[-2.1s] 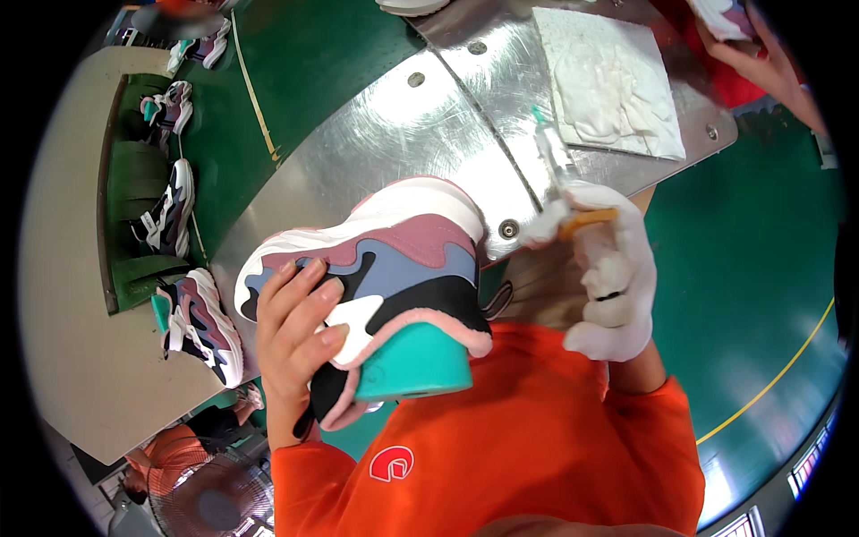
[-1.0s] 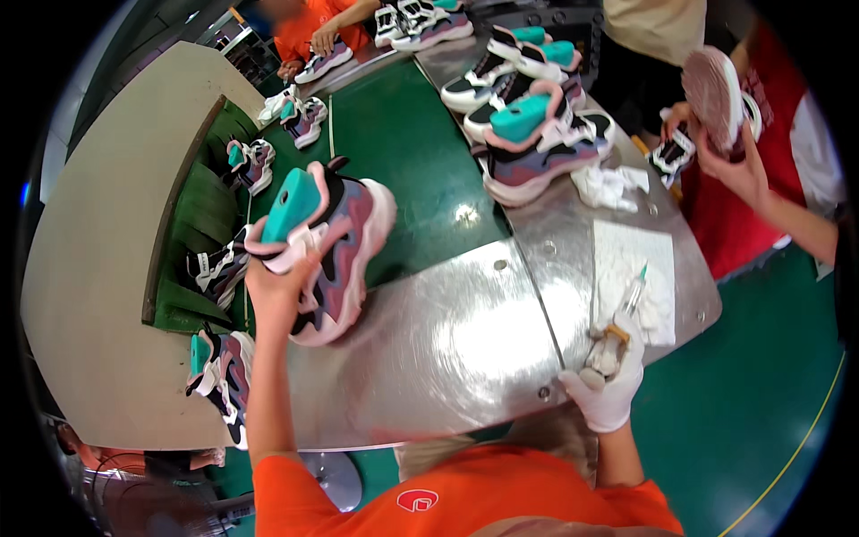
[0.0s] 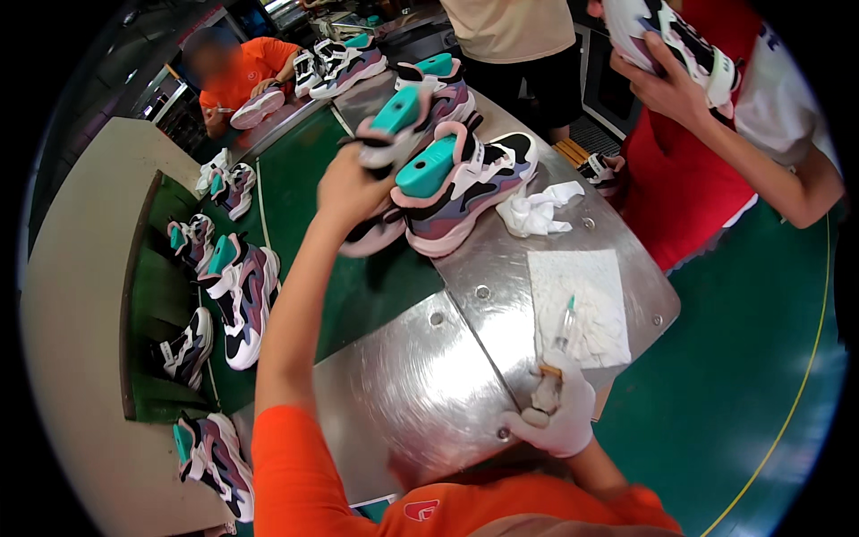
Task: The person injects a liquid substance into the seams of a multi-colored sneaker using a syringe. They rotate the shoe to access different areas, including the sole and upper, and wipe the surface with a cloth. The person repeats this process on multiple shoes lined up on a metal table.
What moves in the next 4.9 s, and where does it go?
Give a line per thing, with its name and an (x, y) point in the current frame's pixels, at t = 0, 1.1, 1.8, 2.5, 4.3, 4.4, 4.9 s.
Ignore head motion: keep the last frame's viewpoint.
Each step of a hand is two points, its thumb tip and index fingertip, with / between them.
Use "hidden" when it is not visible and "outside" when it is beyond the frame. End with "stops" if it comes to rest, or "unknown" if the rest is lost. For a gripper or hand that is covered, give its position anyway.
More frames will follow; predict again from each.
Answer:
clear syringe with green tip: (560, 342) (539, 339) (551, 354) (354, 456) (390, 457) (401, 453) (418, 458)
multi-colored sneaker on teal last: (389, 161) (321, 513) (351, 503) (353, 478) (371, 475) stops
left hand: (397, 180)/(373, 151) (276, 454)/(285, 431) (372, 510)/(367, 497) (369, 522)/(377, 527) (365, 525)/(383, 530) (367, 524)/(382, 530) (379, 522)/(380, 531)
right hand: (503, 417)/(544, 360) (495, 395)/(528, 342) (553, 417)/(556, 352) (417, 474)/(377, 457) (455, 509)/(412, 449) (479, 516)/(430, 445) (521, 531)/(452, 455)

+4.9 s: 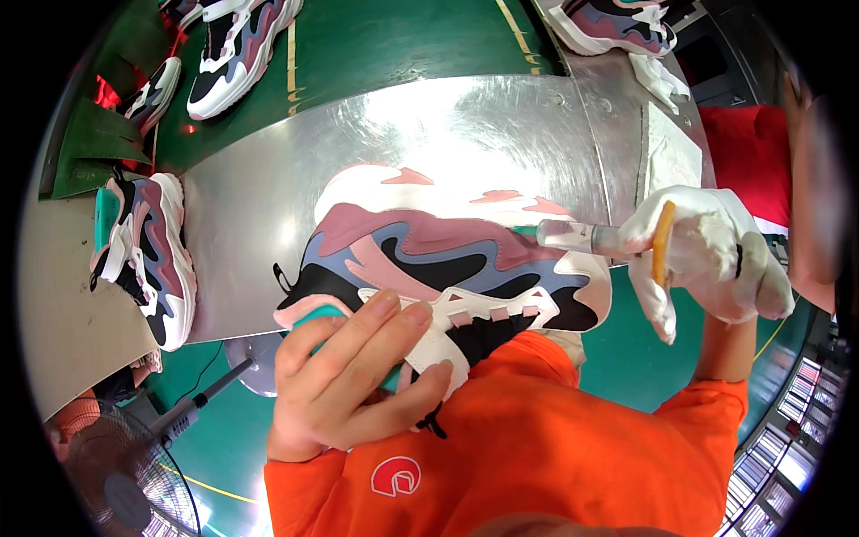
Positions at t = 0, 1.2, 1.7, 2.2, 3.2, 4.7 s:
clear syringe with green tip: (585, 238) (649, 232) (643, 250) (666, 269) (595, 256) (691, 227)
multi-colored sneaker on teal last: (443, 268) (467, 246) (465, 238) (469, 237) (518, 182) (484, 179)
left hand: (421, 355)/(439, 372) (432, 344)/(438, 340) (426, 339)/(432, 335) (423, 337)/(433, 331) (444, 239)/(428, 123) (584, 214)/(567, 174)
right hand: (785, 332)/(628, 247) (760, 282)/(675, 239) (726, 305)/(656, 263) (731, 335)/(664, 288) (590, 402)/(613, 358) (615, 299)/(683, 238)

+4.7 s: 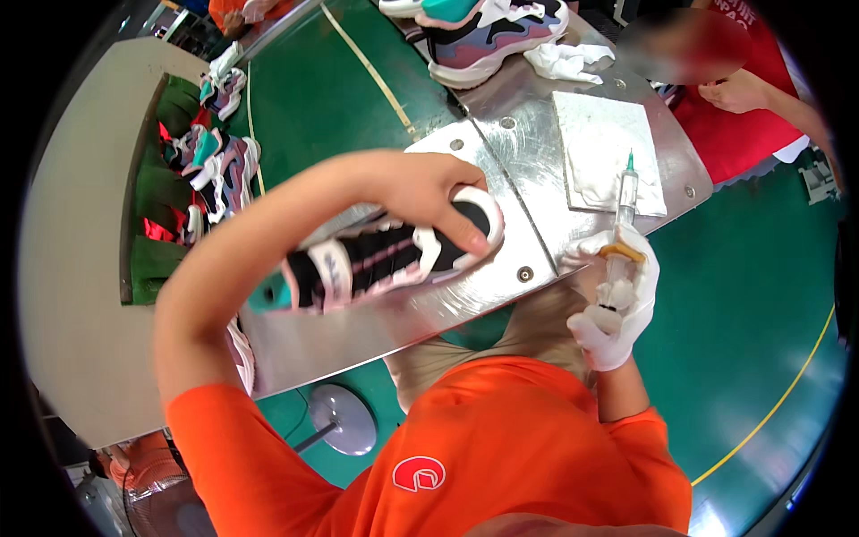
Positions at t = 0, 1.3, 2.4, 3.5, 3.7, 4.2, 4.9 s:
clear syringe with green tip: (625, 208) (610, 121) (569, 176) (401, 140) (399, 159) (456, 184) (535, 231)
multi-colored sneaker on teal last: (383, 255) (304, 319) (338, 287) (345, 263) (369, 257) (398, 260) (417, 276)
left hand: (479, 252)/(477, 216) (291, 285)/(254, 207) (274, 235)/(282, 137) (256, 218)/(269, 137) (247, 217)/(262, 155) (264, 210)/(276, 166) (267, 216)/(274, 172)
right hand: (556, 321)/(620, 226) (548, 234)/(590, 136) (696, 297)/(613, 186) (593, 152)/(477, 113) (532, 191)/(465, 157) (607, 219)/(531, 179) (690, 270)/(625, 212)

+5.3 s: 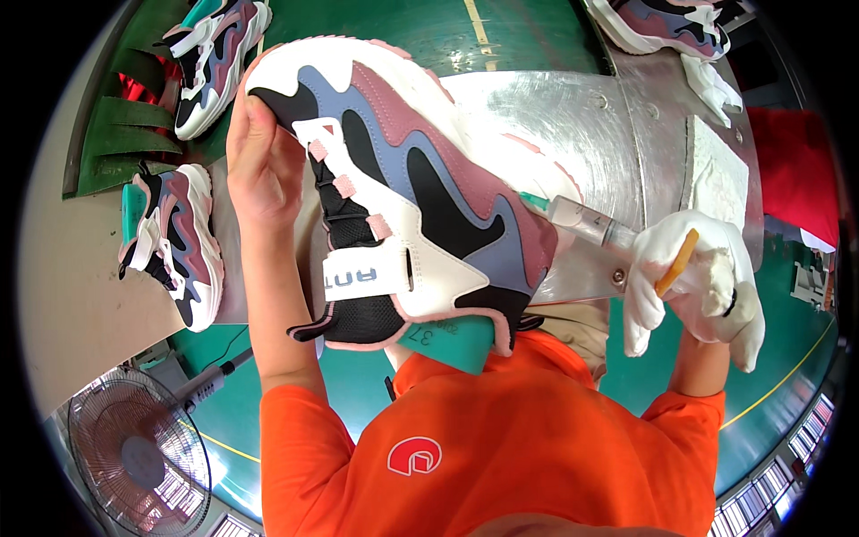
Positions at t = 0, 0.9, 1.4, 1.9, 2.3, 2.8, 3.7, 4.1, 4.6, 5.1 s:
clear syringe with green tip: (593, 226) (611, 222) (596, 204) (575, 203) (580, 200) (601, 195) (602, 228) (695, 212) (709, 217) (690, 234)
multi-colored sneaker on teal last: (416, 195) (385, 190) (357, 171) (359, 197) (384, 198) (403, 206) (480, 239) (461, 219) outside outside
left hand: (256, 97)/(275, 53) (255, 122)/(273, 105) (240, 130)/(253, 116) (264, 251)/(277, 231) (295, 289)/(317, 269) (329, 313)/(349, 291) (466, 368)/(468, 331) (406, 351)/(444, 328) (259, 77)/(296, 70) outside
right hand: (709, 348)/(686, 271) (679, 357)/(672, 304) (662, 361)/(659, 314) (641, 366)/(641, 325) (650, 362)/(642, 324) (637, 327)/(601, 215) (621, 340)/(605, 244) (692, 329)/(687, 212) (625, 237)/(691, 213) (610, 275)/(671, 246)

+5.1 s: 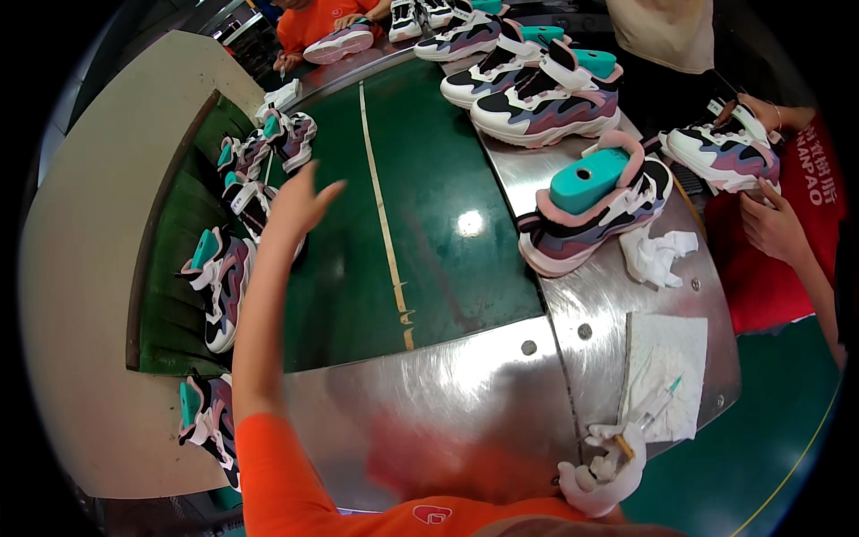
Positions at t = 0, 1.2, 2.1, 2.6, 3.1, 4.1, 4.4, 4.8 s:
clear syringe with green tip: (650, 409) (656, 411) (664, 401) (630, 442) (396, 475) (424, 475) (439, 474) (467, 471)
multi-colored sneaker on teal last: (499, 72) (526, 140) (424, 490) (415, 488) (381, 490) (398, 487) stops
left hand: (343, 189)/(317, 165) (541, 148)/(520, 110) (463, 531)/(451, 506) (394, 523)/(396, 511) outside/(407, 528) (400, 530)/(403, 529) (399, 527)/(400, 529) outside/(401, 525)
right hand: (569, 468)/(627, 430) (558, 470)/(590, 440) (585, 459)/(639, 411) (628, 488)/(635, 440) (505, 518)/(414, 476) (506, 495)/(451, 476) (532, 502)/(474, 475) (569, 505)/(515, 469)

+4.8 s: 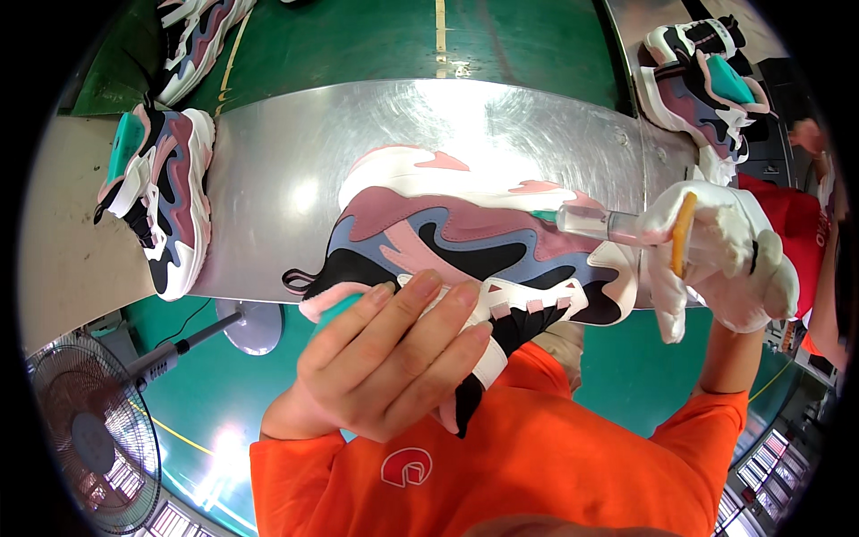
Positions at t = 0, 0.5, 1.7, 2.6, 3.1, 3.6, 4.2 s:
clear syringe with green tip: (604, 226) (631, 237) (655, 263) (674, 309) (679, 324) (641, 295) (611, 272)
multi-colored sneaker on teal last: (467, 252) (473, 254) (490, 261) (494, 272) (509, 277) (547, 248) (546, 209)
left hand: (458, 362)/(465, 321) (454, 353)/(458, 321) (437, 341)/(444, 325) (479, 356)/(456, 351) (494, 361)/(469, 350) (499, 324)/(502, 255) (517, 236)/(478, 152)
right hand: (786, 241)/(661, 233) (789, 264)/(683, 248) (758, 316)/(684, 261) (722, 377)/(663, 309) (707, 401)/(666, 320) (608, 429)/(636, 353) (572, 408)/(609, 375)

